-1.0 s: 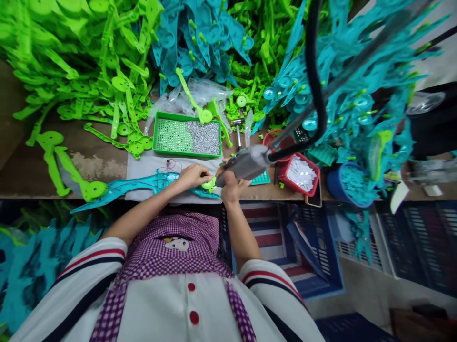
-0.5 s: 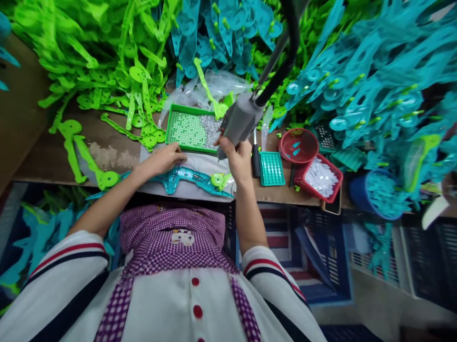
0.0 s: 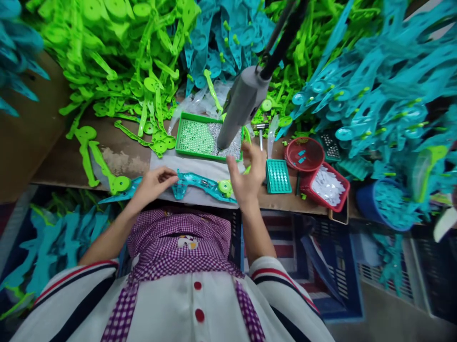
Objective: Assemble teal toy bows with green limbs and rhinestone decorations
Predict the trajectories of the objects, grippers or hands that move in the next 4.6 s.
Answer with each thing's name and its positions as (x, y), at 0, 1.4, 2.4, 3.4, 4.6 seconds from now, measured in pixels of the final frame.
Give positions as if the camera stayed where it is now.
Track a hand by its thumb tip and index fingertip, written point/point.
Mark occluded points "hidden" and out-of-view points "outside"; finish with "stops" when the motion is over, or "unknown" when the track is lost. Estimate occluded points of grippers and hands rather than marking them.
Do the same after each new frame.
left hand: (179, 175)/(176, 175) (179, 172)/(178, 169) (174, 191)/(178, 190) (196, 168)/(195, 169) (182, 181)/(184, 183)
right hand: (221, 159)/(225, 148) (187, 170)/(187, 172) (182, 184)/(175, 182) (197, 190)/(189, 186) (172, 167)/(167, 171)

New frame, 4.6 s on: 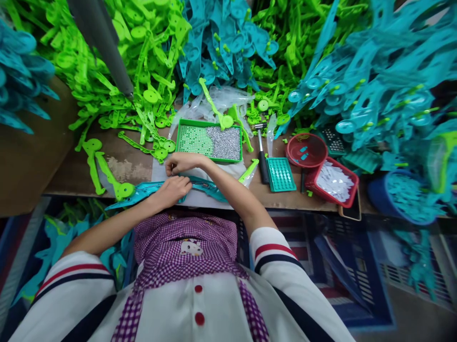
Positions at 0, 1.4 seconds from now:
right hand: (174, 173)/(169, 177) (196, 178)/(193, 174)

